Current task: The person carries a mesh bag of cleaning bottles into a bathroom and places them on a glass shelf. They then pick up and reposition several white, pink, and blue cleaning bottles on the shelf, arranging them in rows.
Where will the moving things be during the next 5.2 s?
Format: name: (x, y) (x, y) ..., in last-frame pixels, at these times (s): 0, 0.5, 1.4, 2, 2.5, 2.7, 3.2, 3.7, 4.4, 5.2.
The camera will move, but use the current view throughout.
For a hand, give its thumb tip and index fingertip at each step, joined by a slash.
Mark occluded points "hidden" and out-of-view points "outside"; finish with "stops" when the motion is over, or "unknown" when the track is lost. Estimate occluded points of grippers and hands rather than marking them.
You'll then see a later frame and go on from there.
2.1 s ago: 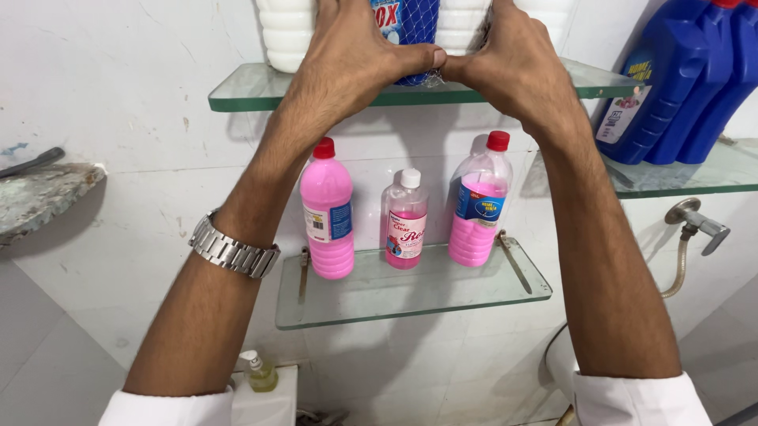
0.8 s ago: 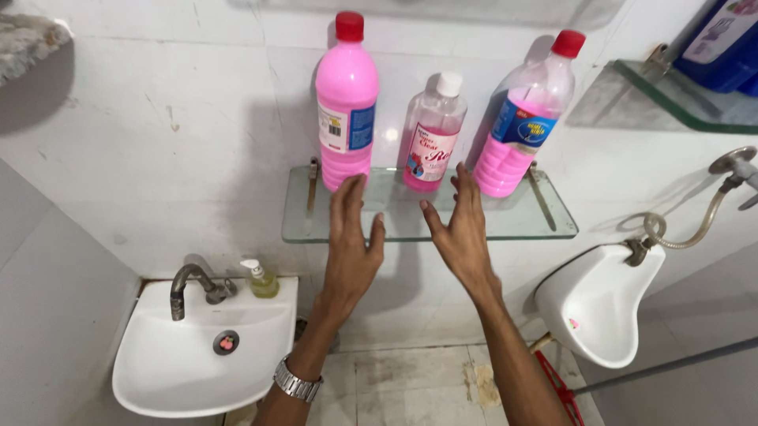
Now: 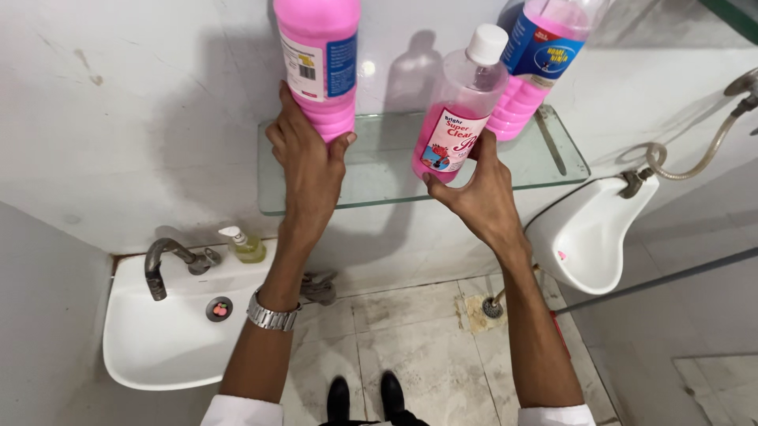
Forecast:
full pink bottle with red cap: (320, 57) (317, 69) (328, 78) (317, 66) (324, 88) stops
small rose cleaner bottle with white cap: (459, 112) (450, 111) (453, 114) (453, 114) (453, 114) (453, 114) (436, 112) (438, 113) (430, 113) (434, 109)
partly filled pink bottle with red cap: (540, 53) (540, 53) (540, 53) (540, 53) (540, 53) (540, 53) (540, 53) (540, 53) (526, 63) (519, 62)
left hand: (353, 138)/(286, 90) (338, 138)/(288, 85) (301, 134)/(279, 103) (300, 144)/(291, 106) (291, 146)/(259, 99) (278, 157)/(250, 111) (374, 158)/(394, 121) (382, 159)/(395, 120) (442, 179)/(403, 121) (390, 143)/(375, 110)
right hand: (427, 180)/(467, 129) (417, 179)/(454, 135) (336, 153)/(371, 89) (309, 141)/(346, 89) (334, 175)/(356, 127) (416, 197)/(455, 165) (415, 174)/(444, 128) (449, 167)/(480, 121) (485, 129)/(517, 89) (477, 128)/(521, 88)

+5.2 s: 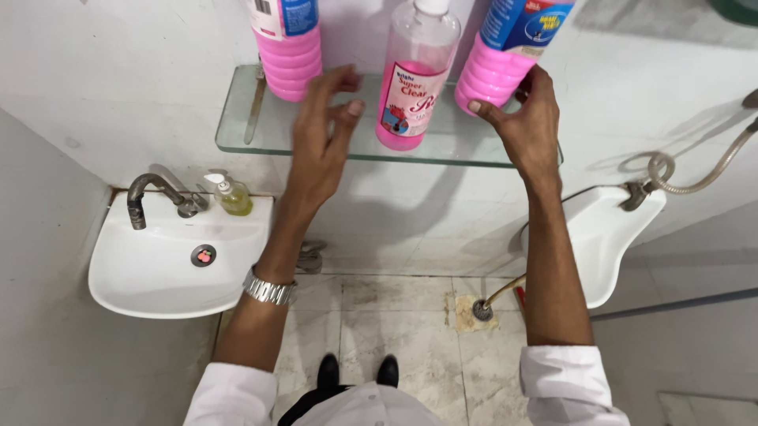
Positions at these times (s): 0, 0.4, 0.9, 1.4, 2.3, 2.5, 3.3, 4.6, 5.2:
full pink bottle with red cap: (285, 30) (289, 22) (334, 19) (341, 22) (336, 18) (335, 17) (343, 24) outside outside
small rose cleaner bottle with white cap: (416, 78) (416, 78) (416, 78) (416, 78) (416, 78) (416, 78) (423, 73) (454, 87) (454, 87)
partly filled pink bottle with red cap: (514, 35) (520, 30) (507, 31) (492, 33) (498, 23) (492, 24) (517, 18) stops
left hand: (362, 102)/(351, 67) (328, 75)/(268, 18) (365, 85)/(315, 26) (365, 88)/(319, 28) (361, 91)/(311, 33) (360, 91)/(310, 32) (365, 92)/(321, 44) (353, 215)/(340, 159) (724, 117)/outside
right hand: (467, 106)/(520, 68) (467, 104)/(514, 68) (460, 111)/(496, 75) (454, 116)/(483, 63) (442, 105)/(487, 56) (441, 105)/(488, 54) (389, 139)/(437, 96) (506, 212)/(503, 170) outside

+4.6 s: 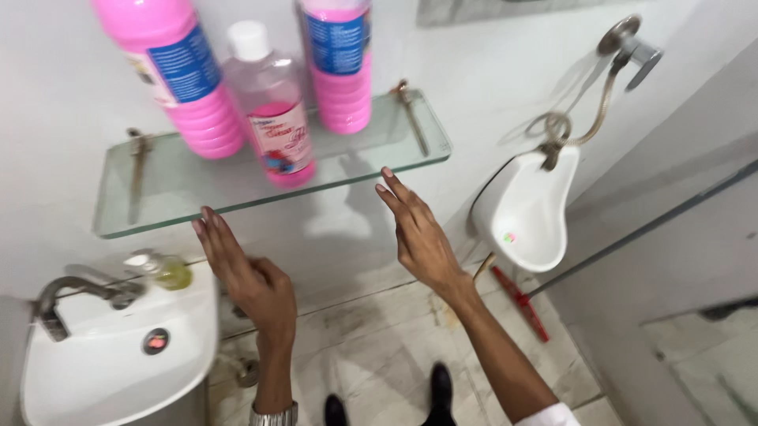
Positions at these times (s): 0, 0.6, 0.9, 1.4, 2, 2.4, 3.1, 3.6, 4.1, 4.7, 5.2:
left hand: (252, 265)/(214, 215) (516, 101)/(532, 45) (537, 48)/outside (499, 62)/outside outside unknown
right hand: (403, 221)/(382, 185) (600, 76)/(638, 22) outside outside outside outside outside outside outside outside outside

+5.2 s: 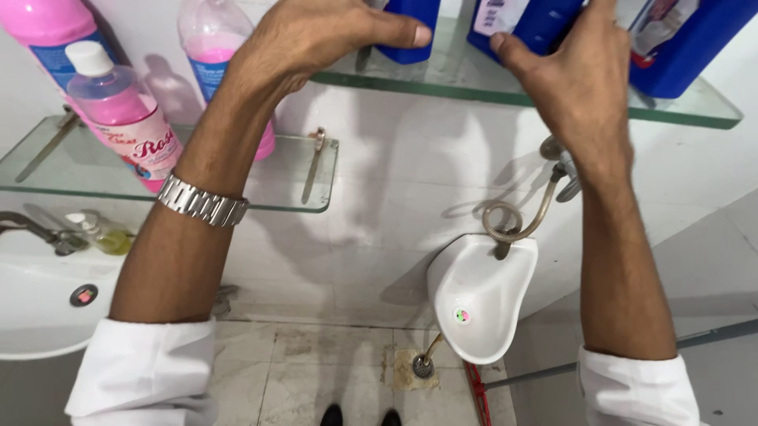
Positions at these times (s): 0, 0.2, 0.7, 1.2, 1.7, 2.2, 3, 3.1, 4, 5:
blue cleaner bottle with flower label: (521, 24) (526, 27) (522, 26) (522, 33) (528, 29) (595, 5) (533, 2) (528, 2) (537, 14) (523, 10)
blue Super Clear cleaner bottle: (407, 26) (405, 30) (384, 25) (380, 25) (377, 19) (415, 6) stops
blue Super Clear cleaner bottle: (685, 41) (685, 41) (685, 41) (685, 41) (685, 41) (685, 41) (686, 27) (681, 29) (671, 39) (665, 32)
left hand: (419, 39)/(386, 43) (414, 37)/(391, 29) (404, 59)/(376, 31) (393, 68)/(369, 9) (392, 71)/(358, 12) (525, 139)/(486, 13) (534, 90)/outside (525, 94)/outside (532, 94)/outside (515, 92)/outside
right hand: (500, 43)/outside (508, 42)/outside (511, 49)/outside (498, 60)/outside (499, 61)/outside (636, 103)/outside (622, 103)/(691, 61) (616, 101)/(688, 65) (633, 104)/(686, 66) (620, 101)/(660, 78)

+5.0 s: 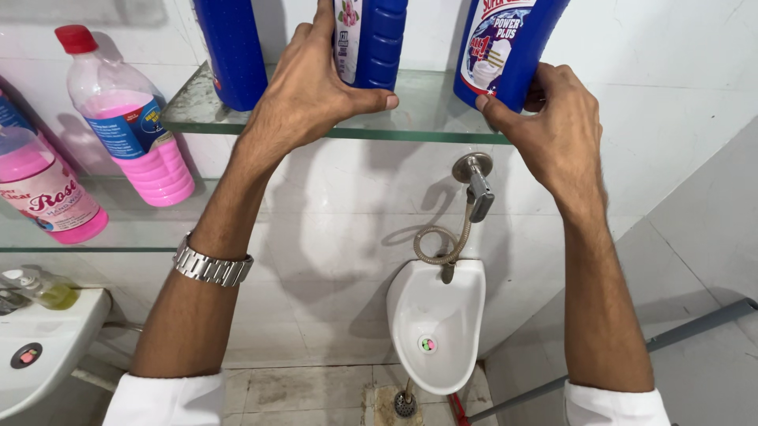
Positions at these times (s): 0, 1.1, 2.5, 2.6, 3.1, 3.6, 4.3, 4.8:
blue cleaner bottle with flower label: (370, 40) (356, 52) (383, 48) (383, 51) (385, 51) (395, 49) (391, 56) (391, 56)
blue Super Clear cleaner bottle: (231, 50) (231, 50) (250, 58) (249, 61) (244, 59) (257, 62) (251, 76) (251, 76)
blue Super Clear cleaner bottle: (507, 47) (500, 47) (500, 47) (500, 47) (500, 47) (500, 47) (500, 47) (503, 64)
left hand: (390, 108)/outside (337, 135)/(283, 55) (273, 79)/(243, 63) (272, 81)/(241, 66) (271, 88)/(243, 56) (288, 91)/(239, 46) (261, 75)/(227, 56) (413, 91)/(344, 17)
right hand: (484, 108)/(519, 85) (470, 127)/(522, 74) (372, 87)/(409, 59) (374, 87)/(409, 62) (370, 89)/(406, 60) (377, 90)/(405, 68) (372, 97)/(423, 34) (483, 102)/(534, 60)

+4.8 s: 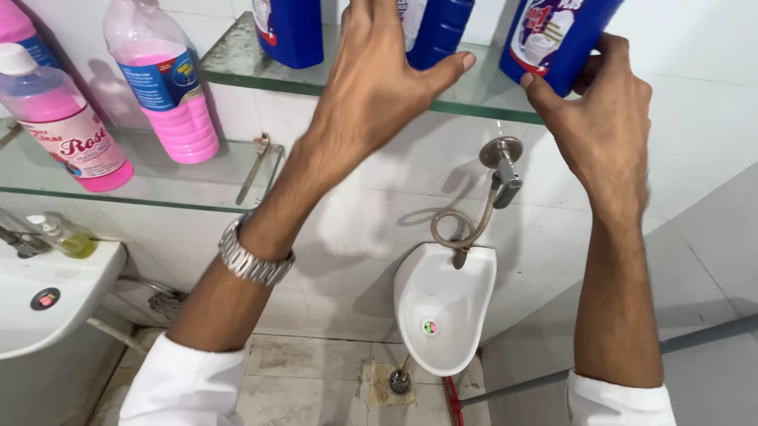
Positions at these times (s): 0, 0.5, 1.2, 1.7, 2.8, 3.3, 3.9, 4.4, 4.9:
full pink bottle with red cap: (19, 35) (19, 35) (19, 35) (19, 35) (19, 35) (19, 35) outside (7, 70) (8, 70)
small rose cleaner bottle with white cap: (65, 128) (65, 128) (65, 128) (65, 128) (65, 128) (65, 128) (91, 126) (120, 106) (128, 93)
blue cleaner bottle with flower label: (436, 28) (421, 22) (424, 35) (433, 33) hidden hidden hidden hidden hidden
left hand: (460, 62)/outside (443, 67)/(394, 19) (445, 71)/(409, 24) (418, 149)/(389, 74) (85, 223)/(66, 193) (46, 146)/(3, 107) (93, 137)/(34, 89) (99, 140)/(50, 98) (101, 137)/(53, 90)
right hand: (529, 81)/(590, 39) (527, 78)/(580, 53) (524, 75)/(585, 45) (520, 152)/(612, 102) (186, 222)/(175, 203) (136, 169)/(137, 137) (109, 189)/(144, 144) (122, 160)/(163, 136) (146, 147)/(176, 131)

